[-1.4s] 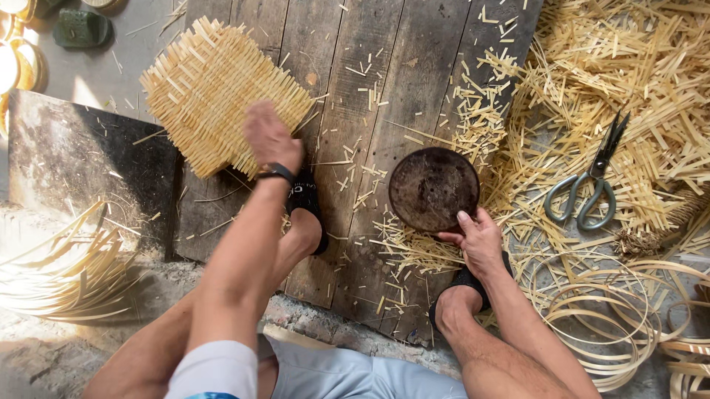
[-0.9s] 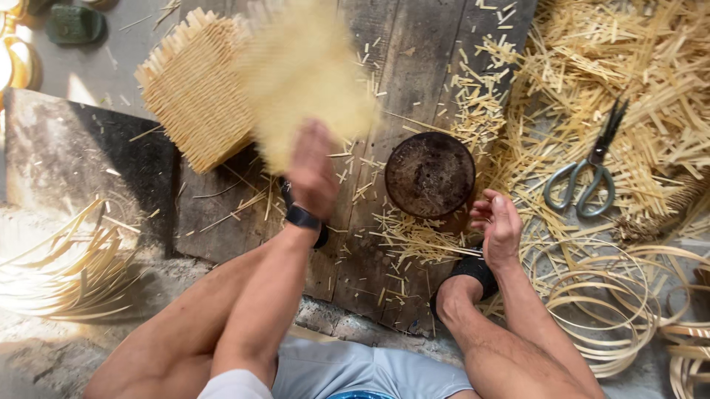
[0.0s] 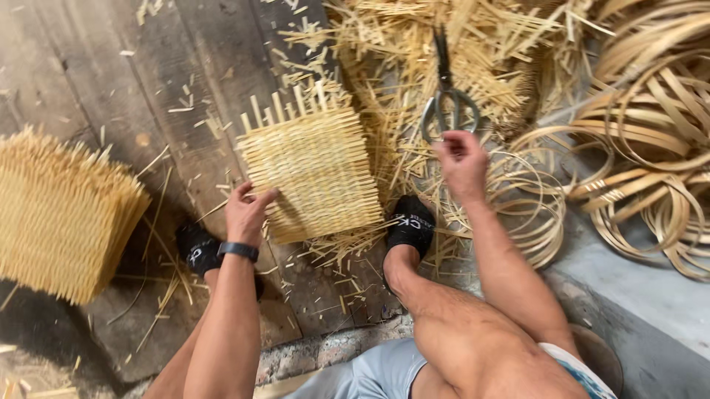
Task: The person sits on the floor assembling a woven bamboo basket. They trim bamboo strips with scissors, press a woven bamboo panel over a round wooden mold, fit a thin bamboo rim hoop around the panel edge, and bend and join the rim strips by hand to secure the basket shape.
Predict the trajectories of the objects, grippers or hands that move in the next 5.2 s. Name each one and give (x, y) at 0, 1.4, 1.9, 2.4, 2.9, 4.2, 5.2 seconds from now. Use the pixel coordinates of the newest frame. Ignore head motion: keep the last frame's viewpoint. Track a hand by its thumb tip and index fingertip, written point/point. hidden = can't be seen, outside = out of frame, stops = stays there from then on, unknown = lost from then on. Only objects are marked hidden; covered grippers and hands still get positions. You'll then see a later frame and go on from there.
woven bamboo panel: (311, 172) (296, 161) stops
thin bamboo rim hoop: hidden (371, 228) (369, 221) (311, 174) (312, 143) (315, 155) (317, 160)
left hand: (272, 192)/(252, 184) (289, 172)/(317, 168) (274, 128)/(314, 170) (231, 130)/(238, 157) (249, 146)/(253, 146) (277, 175)/(269, 171) (277, 152)/(271, 154)
right hand: (436, 148)/(445, 140) (310, 186)/(314, 166) (303, 171)/(306, 158) (347, 94)/(343, 126) (362, 118)/(364, 112) (350, 132)/(352, 128) (331, 181)/(318, 131)

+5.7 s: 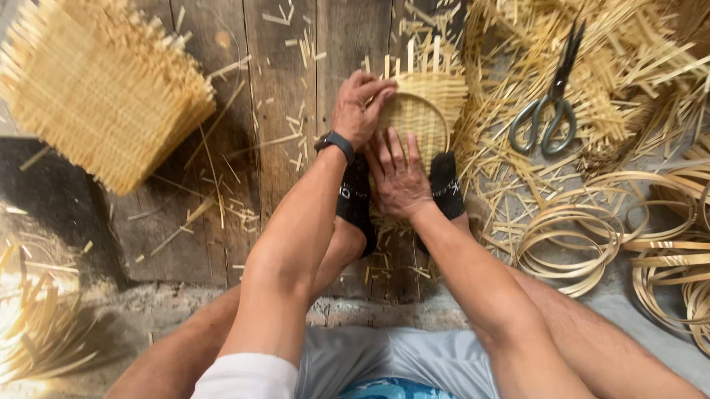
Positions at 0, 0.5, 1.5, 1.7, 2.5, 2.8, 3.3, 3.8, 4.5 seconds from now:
round dark wooden mold: hidden hidden (384, 130) (384, 132) (404, 136) (403, 138) (398, 147) stops
woven bamboo panel: (413, 127) (399, 144) (399, 137) (399, 134) (416, 137) (417, 139) (415, 148) stops
thin bamboo rim hoop: (406, 139) (396, 151) hidden hidden hidden hidden hidden hidden hidden
large metal scissors: (554, 95) (554, 95) (543, 87) (538, 99) (470, 152) (465, 139) (476, 142) (466, 136) (481, 130)
left hand: (391, 94)/(395, 84) (386, 90)/(385, 97) (388, 162)/(373, 131) (410, 150)/(382, 105) (429, 158)/(397, 111) (425, 164)/(400, 113) (407, 179)/(410, 123) (404, 182)/(402, 126) (401, 182)/(400, 122)
right hand: (373, 178)/(369, 140) (405, 97)/(400, 103) (510, 129)/(542, 113) (512, 138)/(535, 127) (464, 166)/(487, 167) (472, 147)/(495, 145) (469, 142)/(497, 140) (483, 133)/(493, 140) (479, 146)/(509, 142)

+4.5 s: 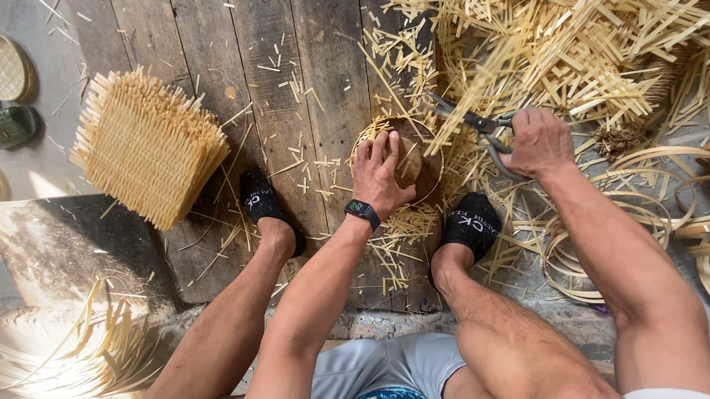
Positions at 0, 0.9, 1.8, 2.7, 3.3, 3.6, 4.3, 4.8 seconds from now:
round dark wooden mold: (398, 160) (399, 161) (400, 164) (395, 163) (398, 164) (399, 171) stops
large metal scissors: (484, 126) (476, 141) (469, 145) (457, 133) (475, 139) (459, 141) (539, 95) (539, 95)
left hand: (409, 190)/(394, 132) (424, 181)/(394, 138) (425, 193)/(409, 143) (410, 197)/(397, 140) (404, 202)/(414, 145) (397, 209)/(420, 158) (401, 128)/(388, 122) (364, 160)/(357, 160)
right hand: (489, 142)/(520, 133) (488, 137)/(506, 143) (487, 145)/(504, 148) (487, 126)/(500, 138) (498, 127)/(508, 140) (478, 140)/(498, 142) (438, 161)/(442, 156) (441, 185)/(443, 185)

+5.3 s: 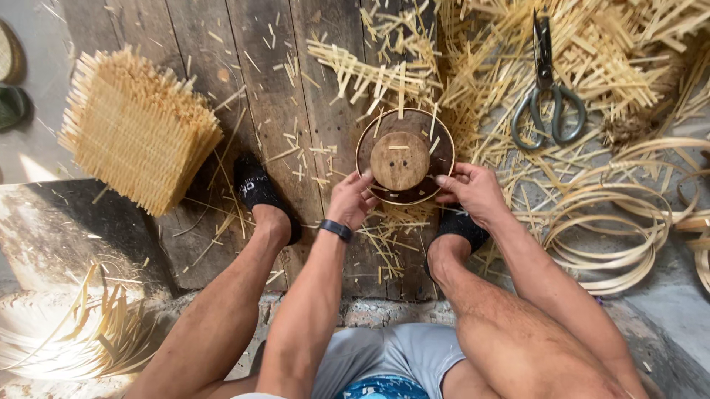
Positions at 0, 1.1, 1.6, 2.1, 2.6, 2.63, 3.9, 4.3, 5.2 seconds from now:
round dark wooden mold: (404, 158) (392, 163) (457, 154) (508, 149) (443, 145) (436, 144) (388, 125) hidden hidden
woven bamboo panel: hidden (380, 158) (360, 153) (366, 163) hidden hidden hidden hidden hidden
thin bamboo rim hoop: (405, 156) (383, 160) (360, 153) (366, 163) hidden hidden hidden hidden hidden
woven bamboo panel: (139, 130) (139, 130) (139, 130) (139, 130) (139, 130) (139, 130) (163, 107) (377, 127) (383, 138)
left hand: (368, 170)/(368, 167) (354, 161)/(352, 144) (304, 137)/(328, 158) (326, 162)/(333, 170) (393, 121)/(401, 127) (392, 123)/(399, 125) (185, 124)/(176, 110) (375, 188)/(395, 172) (315, 158)/(288, 142)
right hand: (442, 178)/(440, 171) (397, 180)/(428, 121) (490, 171)/(468, 125) (543, 167)/(516, 137) (480, 138)/(444, 132) (472, 132)/(435, 132) (444, 154)/(437, 158) (444, 124)/(437, 121) (661, 168)/(675, 163)

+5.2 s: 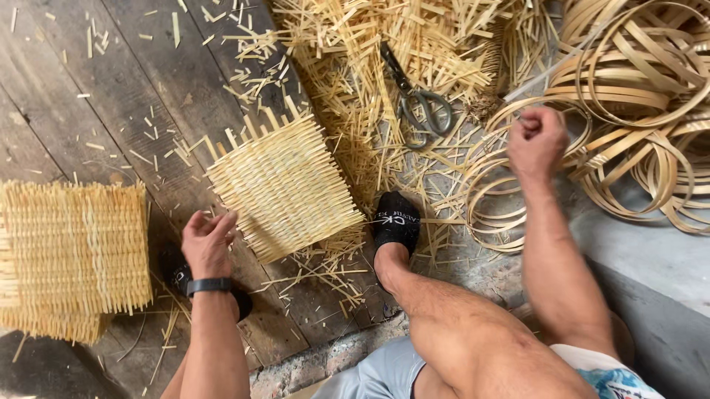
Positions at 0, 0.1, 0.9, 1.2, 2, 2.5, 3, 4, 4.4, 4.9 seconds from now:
woven bamboo panel: (283, 183) (283, 183) (283, 183) (283, 183) (283, 183) (283, 183) (283, 183) (283, 183) (283, 183) (259, 164)
thin bamboo rim hoop: hidden hidden (379, 194) (386, 232) (280, 190) (293, 207) (281, 168) (288, 165) (291, 164) (293, 154)
left hand: (232, 216)/(203, 211) (219, 219)/(188, 215) (284, 97)/(344, 141) (243, 144)/(291, 206) (195, 157)/(207, 180) (226, 170)/(230, 196) (214, 163)/(219, 164) (249, 186)/(242, 182) (250, 183)/(244, 180) (252, 170)/(243, 168)
right hand: (508, 123)/(514, 116) (520, 136)/(522, 126) (364, 164)/(362, 161) (303, 207)/(316, 200) (296, 105)/(319, 134) (285, 136)/(320, 150) (321, 136)/(321, 133) (322, 138)/(321, 134) (326, 134)/(325, 129) (322, 122)/(327, 111)

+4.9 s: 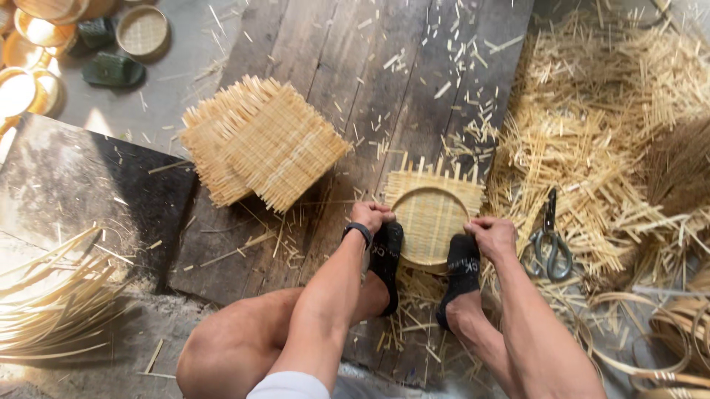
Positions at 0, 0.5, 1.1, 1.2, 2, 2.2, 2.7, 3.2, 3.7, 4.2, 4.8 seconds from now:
round dark wooden mold: hidden hidden hidden hidden (426, 220) (418, 226) (431, 228) (441, 238) (446, 240) (439, 240) (439, 242)
large metal scissors: (548, 235) (548, 235) (548, 235) (548, 235) (548, 235) (539, 237) (536, 261) (495, 286) (493, 255) (499, 255) (492, 246)
woven bamboo panel: (430, 217) (433, 213) (431, 221) (431, 222) (454, 231) (439, 232) (458, 222) (463, 230) stops
left hand: (397, 213)/(391, 208) (442, 195)/(444, 190) (437, 187)/(436, 191) (436, 186)/(433, 192) (417, 250)/(428, 244) (403, 261)/(408, 251) (445, 258)/(442, 211) (464, 257)/(437, 216) (462, 267)/(449, 221) (446, 269)/(452, 225) (434, 273)/(459, 240)
right hand: (466, 224)/(473, 219) (404, 257)/(414, 216) (438, 197)/(440, 196) (440, 197)/(440, 201) (532, 254)/(532, 258) (519, 254)/(540, 245) (515, 286)/(518, 284) (489, 304)/(510, 304) (501, 269)/(519, 277) (506, 261)/(518, 266) (494, 260)/(515, 265)

